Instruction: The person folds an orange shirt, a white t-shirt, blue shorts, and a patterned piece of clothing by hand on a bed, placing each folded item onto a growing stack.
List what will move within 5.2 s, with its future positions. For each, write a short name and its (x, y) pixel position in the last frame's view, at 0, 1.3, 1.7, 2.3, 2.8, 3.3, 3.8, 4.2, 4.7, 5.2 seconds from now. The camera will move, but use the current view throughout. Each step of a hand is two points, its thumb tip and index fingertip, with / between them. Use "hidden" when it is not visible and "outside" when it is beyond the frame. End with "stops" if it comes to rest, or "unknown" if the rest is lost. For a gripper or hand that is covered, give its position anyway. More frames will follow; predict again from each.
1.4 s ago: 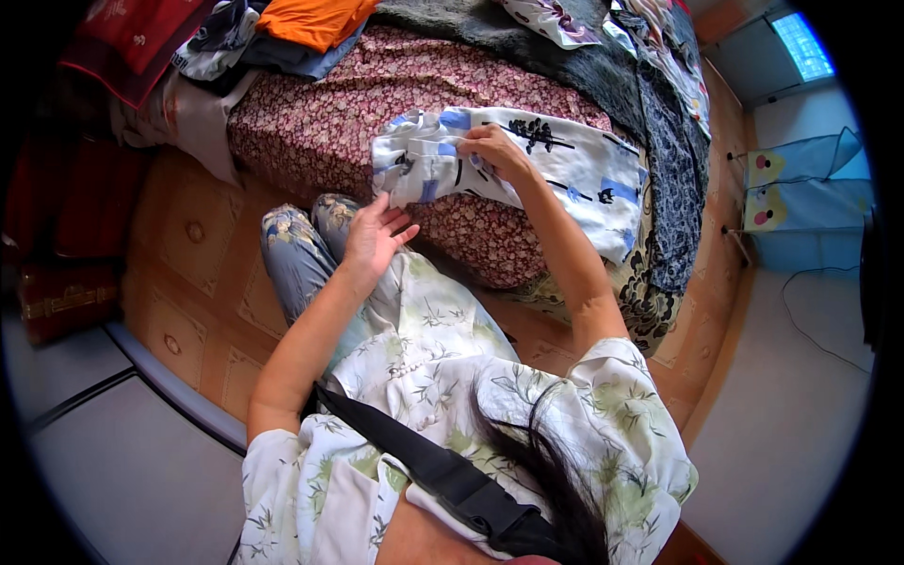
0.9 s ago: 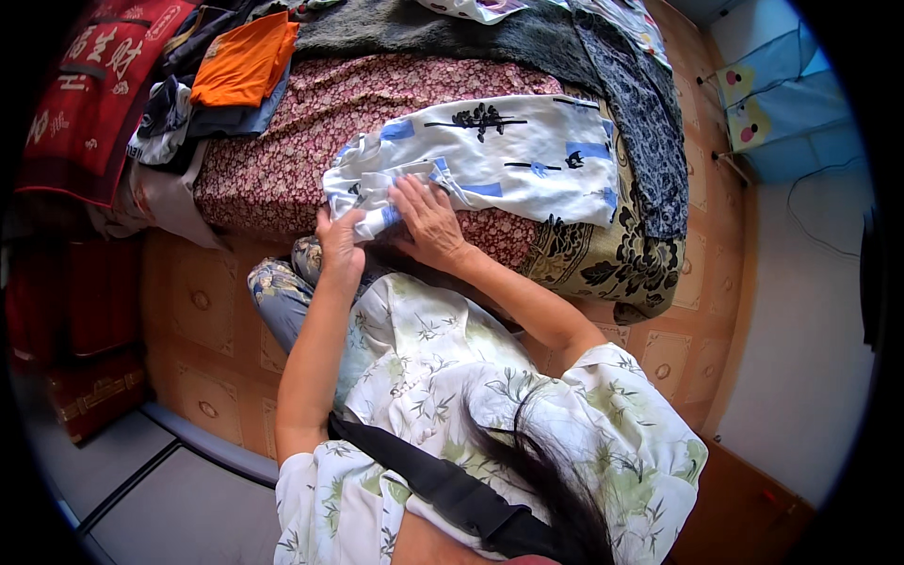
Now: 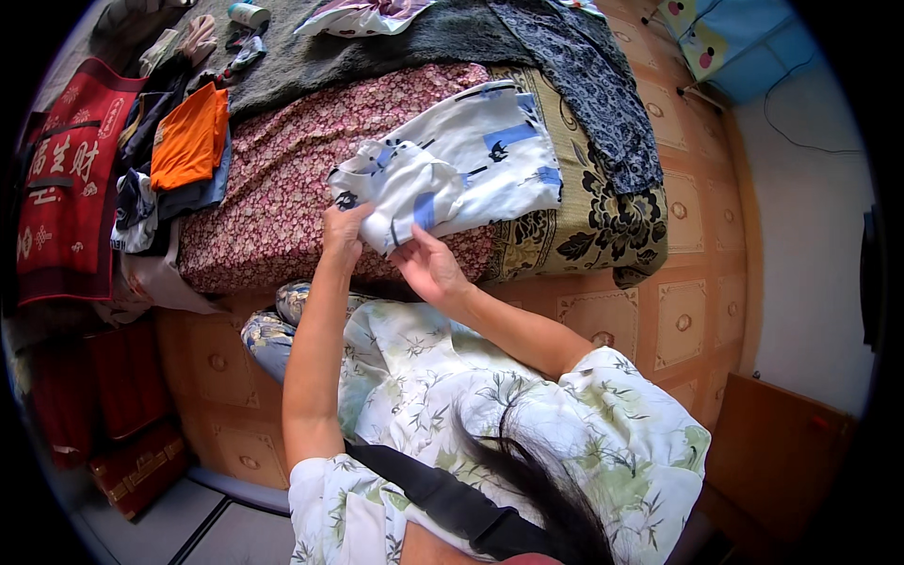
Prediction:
white garment with blue and black print: (449, 167) (485, 156) (490, 129) (275, 148) (285, 145) stops
dark paisley pants: (596, 99) (596, 99) (596, 99) (596, 99) (596, 99) (521, 50) (365, 193) (404, 199) (354, 307) (287, 320)
left hand: (376, 202)/(370, 191) (326, 277)/(328, 266) (320, 275)/(325, 263) (320, 276)/(326, 264) (314, 281)/(318, 268) (328, 269)/(344, 257) (375, 311)/(379, 296) (372, 330)/(357, 294) (373, 384)/(337, 303) (209, 314)/(209, 289)
right hand: (413, 227)/(398, 222) (469, 196)/(483, 149) (523, 118)/(516, 111) (238, 174)/(242, 143) (460, 102)/(471, 73) (523, 95)/(514, 89) (394, 205)/(390, 195) (404, 73)/(438, 39) (404, 353)/(355, 371) (281, 196)/(275, 165)

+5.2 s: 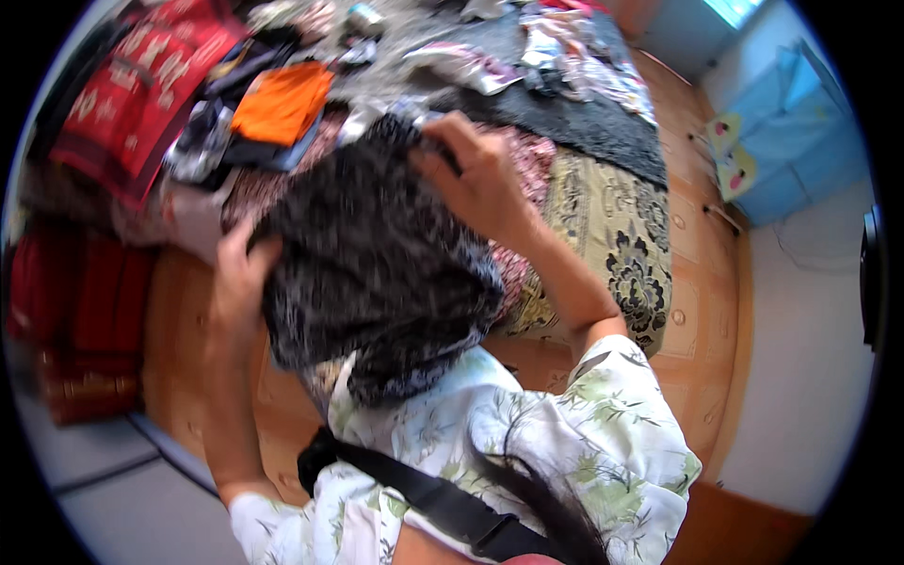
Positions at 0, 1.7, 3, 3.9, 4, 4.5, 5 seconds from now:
dark paisley pants: (379, 261) (206, 254) (76, 332) (144, 269) (159, 292) (437, 234) (409, 259)

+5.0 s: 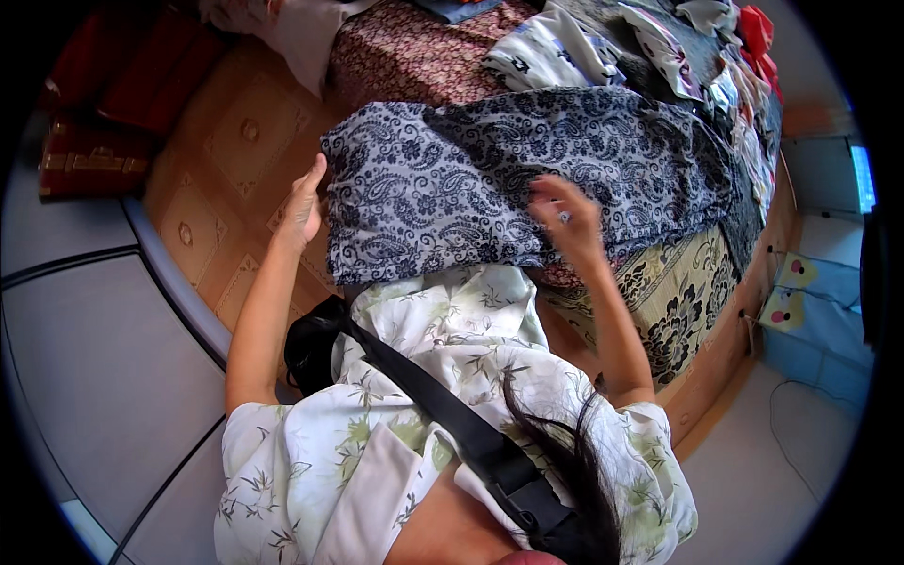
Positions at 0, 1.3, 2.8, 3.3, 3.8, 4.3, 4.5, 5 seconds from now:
dark paisley pants: (523, 181) (558, 194) (651, 173) (685, 179) (643, 209) (667, 186) (656, 178) (669, 196)
left hand: (323, 156)/(343, 166) (341, 161)/(349, 144) (573, 171)/(561, 165) (587, 169)/(582, 167) (516, 165)/(513, 153) (627, 228)/(625, 223) (561, 179)/(558, 173) (522, 71)/(509, 74)
right hand: (544, 207)/(544, 179) (445, 246)/(427, 195) (714, 209)/(716, 211) (582, 238)/(609, 211) (556, 292)/(556, 285) (702, 221)/(711, 225) (684, 199)/(710, 204) (710, 217)/(706, 210)

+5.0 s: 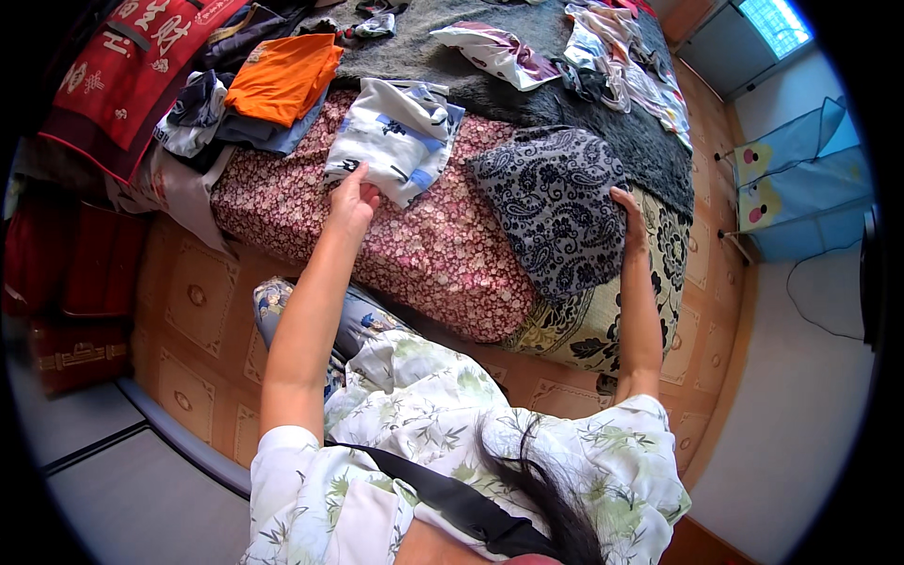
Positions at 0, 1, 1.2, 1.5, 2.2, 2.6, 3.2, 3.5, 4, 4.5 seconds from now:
white garment with blue and black print: (394, 138) (284, 161) (204, 205) (193, 154) (340, 144) stops
dark paisley pants: (554, 205) (432, 151) (361, 108) (340, 135) (357, 125) (360, 135) stops
pale pink garment: (621, 78) (621, 78) (621, 78) (621, 78) (621, 78) (621, 78) (621, 78) (617, 84) (618, 94) (589, 101)
left hand: (369, 160)/(364, 166) (266, 160)/(264, 149) (178, 196)/(176, 189) (147, 151)/(152, 142) (320, 183)/(321, 180) (358, 198)/(348, 166) (504, 220)/(511, 182) unknown
right hand: (616, 192)/(610, 186) (514, 91)/(491, 87) (441, 65)/(423, 64) (381, 162)/(409, 146) (395, 144)/(412, 144) (531, 169)/(535, 166) (611, 95)/(625, 89) (600, 77)/(615, 70) (609, 84)/(603, 80) (542, 176)/(560, 149)

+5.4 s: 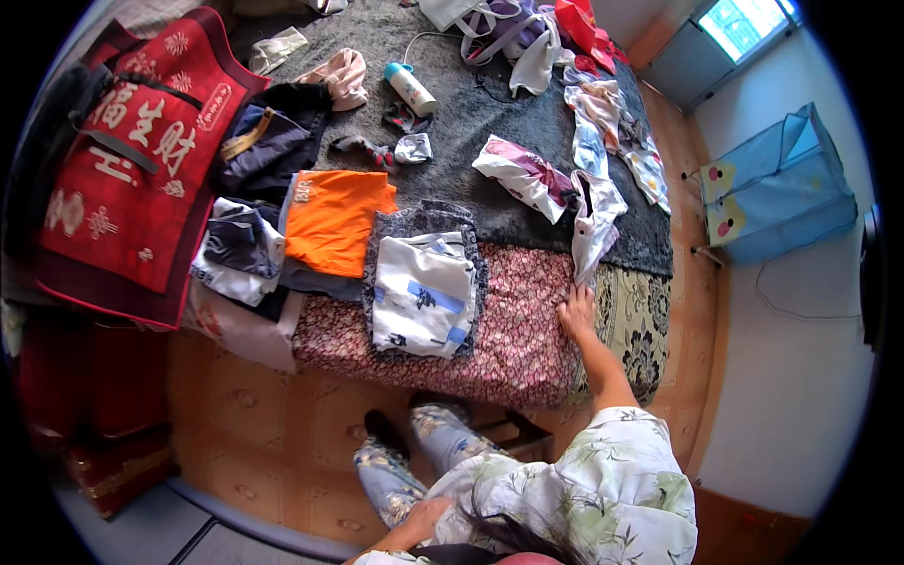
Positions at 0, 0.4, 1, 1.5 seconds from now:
wooden chair: (511, 435) (511, 435) (485, 526) (463, 508)
left hand: (452, 507)/(449, 505) (410, 556)/(405, 549) (483, 523)/(462, 518) (579, 473)/(562, 465)
right hand: (561, 305)/(568, 292) (517, 358)/(512, 335) (555, 562)/(568, 563) outside

